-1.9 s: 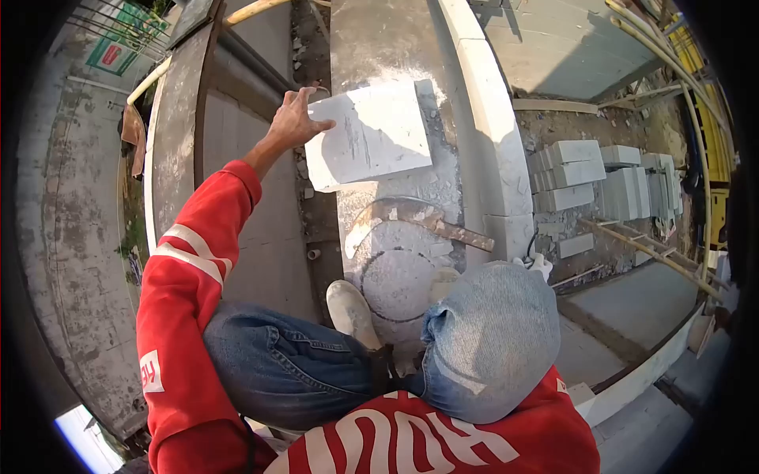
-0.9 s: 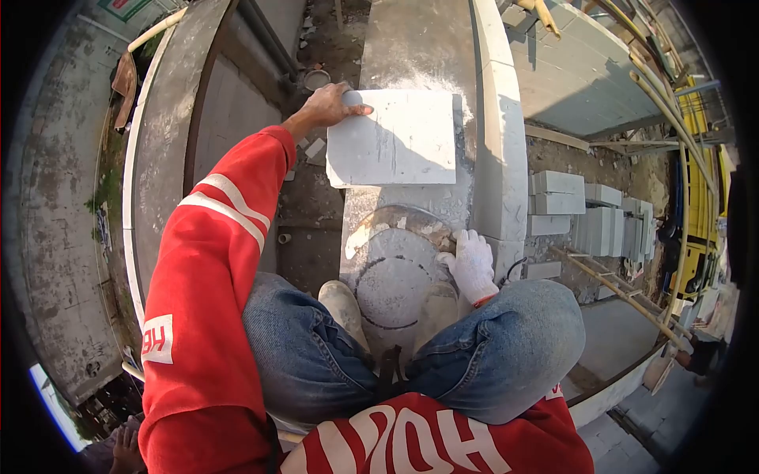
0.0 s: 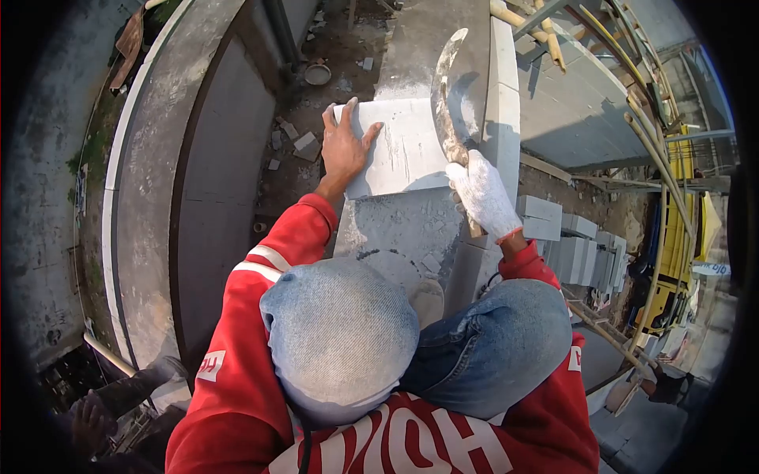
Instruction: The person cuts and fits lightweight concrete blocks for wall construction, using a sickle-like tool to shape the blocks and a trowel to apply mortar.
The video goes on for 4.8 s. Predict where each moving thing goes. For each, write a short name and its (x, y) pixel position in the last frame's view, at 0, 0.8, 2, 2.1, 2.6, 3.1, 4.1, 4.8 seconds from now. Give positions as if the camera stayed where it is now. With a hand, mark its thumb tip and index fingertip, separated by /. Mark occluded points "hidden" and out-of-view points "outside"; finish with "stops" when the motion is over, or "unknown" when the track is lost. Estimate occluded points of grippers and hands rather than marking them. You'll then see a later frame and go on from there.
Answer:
curved sickle with wooden handle: (444, 118) (425, 130) (418, 99) (435, 79) (452, 67) (434, 89) (420, 110) (439, 63)
right hand: (453, 169)/(460, 173) (426, 181)/(450, 171) (418, 148)/(435, 139) (428, 137)/(442, 126) (421, 122)/(446, 116) (420, 155)/(437, 139) (418, 162)/(437, 158) (420, 130)/(440, 121)

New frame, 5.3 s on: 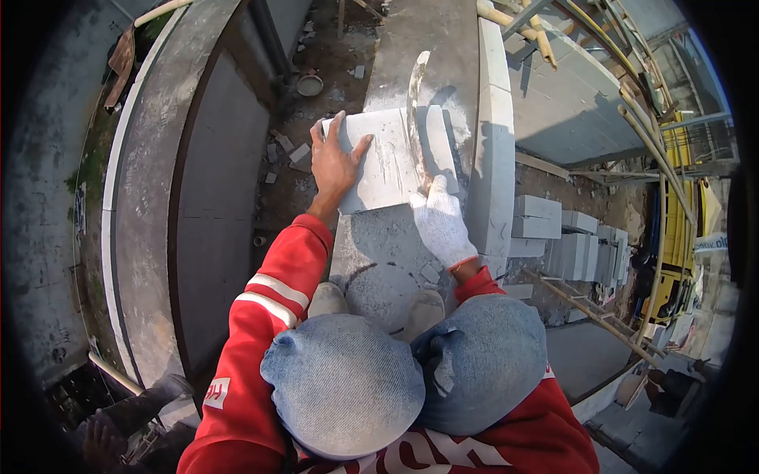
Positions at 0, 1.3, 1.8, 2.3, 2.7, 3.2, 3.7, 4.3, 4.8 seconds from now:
curved sickle with wooden handle: (414, 136) (418, 143) (459, 145) (458, 154) (472, 150) (428, 150) (417, 147) (440, 93) (443, 66)
left hand: (370, 138)/(341, 113) (357, 138)/(321, 95) (379, 170)/(322, 153) stops
right hand: (419, 197)/(429, 185) (420, 208)/(435, 194) (443, 227)/(461, 207) (450, 231)/(467, 211) (448, 230)/(463, 217) (435, 217)/(451, 206) (427, 212)/(443, 196) (435, 172)/(448, 157) (428, 147)/(443, 136)

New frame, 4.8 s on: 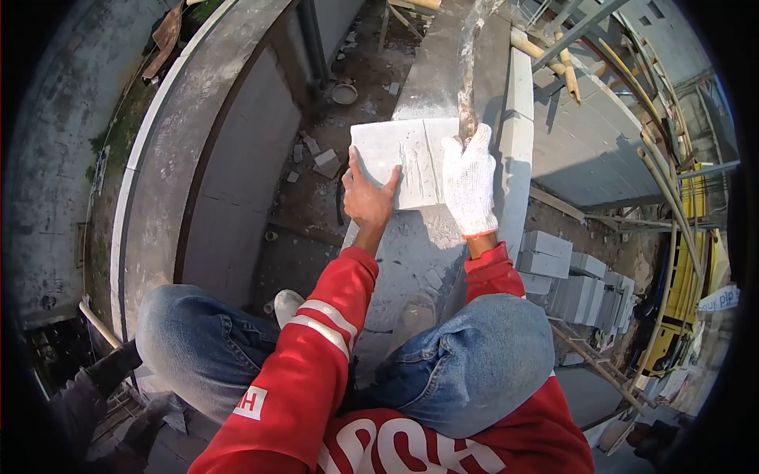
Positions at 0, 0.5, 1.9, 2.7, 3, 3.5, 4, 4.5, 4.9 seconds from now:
white lightweight concrete block: (413, 164) (413, 163) (413, 165) (412, 164) (412, 164) (411, 164) (412, 164) (408, 169) (455, 139)
curved sickle with wooden handle: (466, 77) (458, 92) (442, 179) (437, 153) (463, 124) (429, 124) (435, 131) (481, 226) (501, 191)
right hand: (445, 147)/(461, 140) (440, 156)/(457, 151) (441, 248)/(450, 244) (437, 213)/(450, 210) (446, 190)/(459, 186) (431, 172)/(446, 171) (432, 185)/(444, 188) (453, 285)/(459, 283) (473, 249)/(477, 247)

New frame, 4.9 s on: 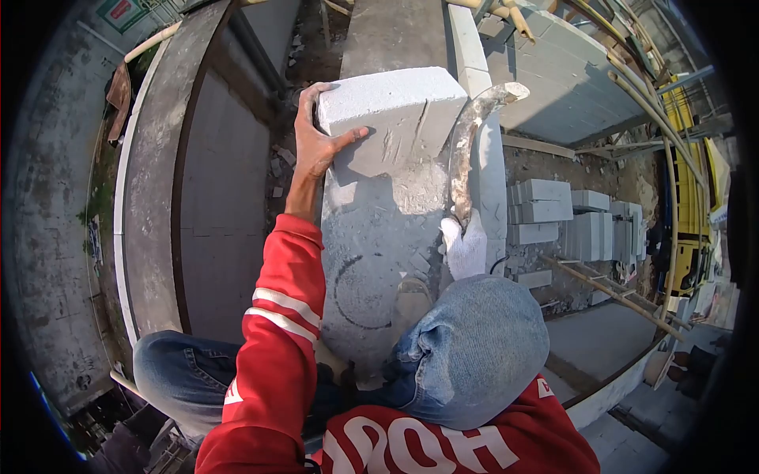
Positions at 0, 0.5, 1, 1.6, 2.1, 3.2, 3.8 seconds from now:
white lightweight concrete block: (390, 116) (381, 129) (386, 129) stops
curved sickle with wooden handle: (461, 154) (464, 72) (446, 64) (478, 32) (452, 26) (407, 112) (421, 83)
left hand: (363, 135)/(331, 89) (351, 139)/(327, 103) (363, 111)/(334, 107) stops
right hand: (447, 223)/(453, 219) (455, 182)/(472, 161) (430, 184)/(447, 158) (437, 144)/(465, 121) (430, 149)/(449, 115) (414, 188)/(428, 176) (420, 169)/(439, 157)

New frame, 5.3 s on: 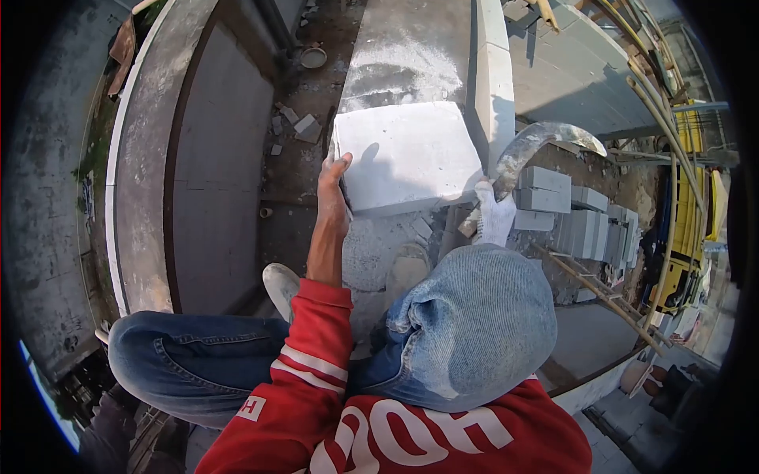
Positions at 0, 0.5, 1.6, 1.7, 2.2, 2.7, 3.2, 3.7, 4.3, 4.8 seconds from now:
white lightweight concrete block: (407, 156) (402, 101) stops
curved sickle with wooden handle: (522, 148) (497, 84) (462, 110) (440, 115) (438, 100) (436, 91) (435, 71) (431, 55) (450, 12) outside
left hand: (351, 159)/(346, 147) (386, 106)/(333, 98) stops
right hand: (480, 182)/(483, 180) (469, 128)/(477, 126) (444, 184)/(458, 176) (437, 185)/(448, 180) (435, 171)/(449, 164) (440, 161)/(452, 153) (438, 140)/(454, 129) (440, 130)/(453, 118) (440, 78)/(460, 69) (439, 67)/(457, 63)

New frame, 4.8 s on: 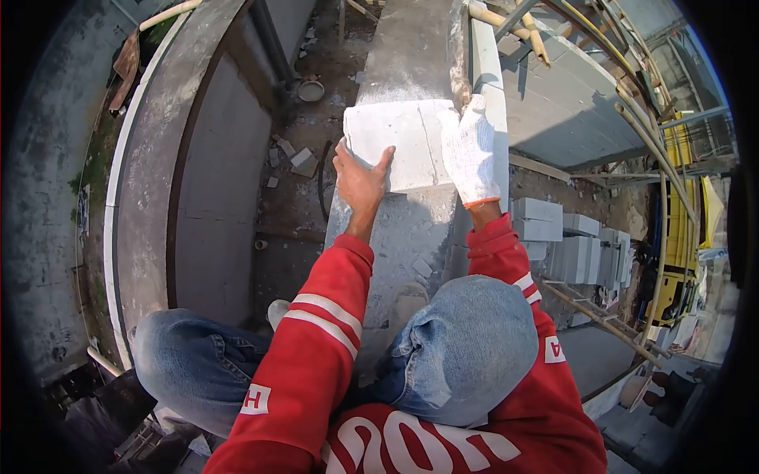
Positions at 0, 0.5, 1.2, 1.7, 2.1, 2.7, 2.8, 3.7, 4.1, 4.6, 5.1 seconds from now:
white lightweight concrete block: (404, 146) (404, 145) (406, 147) (407, 147) (406, 146) (406, 145) (403, 146) (405, 147) (416, 169) (424, 130) (423, 138)
curved sickle with wooden handle: (459, 50) (463, 52) (434, 131) (431, 128) (454, 101) (427, 98) (448, 74) (490, 97) (508, 122) (504, 117) (521, 92)
left hand: (392, 150)/(341, 142) (390, 152)/(340, 142) (393, 149)/(342, 143) (392, 149)/(341, 141) (391, 150)/(340, 142) (392, 147)/(342, 140) (391, 150)/(342, 143) (369, 111)/(351, 116) (385, 160)/(350, 134) (393, 153)/(365, 89) (399, 108)/(374, 97)
right hand: (443, 119)/(460, 114) (445, 123)/(464, 118) (432, 194)/(452, 182) (439, 188)/(454, 180) (439, 168)/(461, 157) (431, 160)/(444, 151) (439, 141)/(454, 132) (457, 147)/(469, 154) (465, 171)/(478, 170) (466, 164)/(474, 160) (501, 184)/(511, 169)

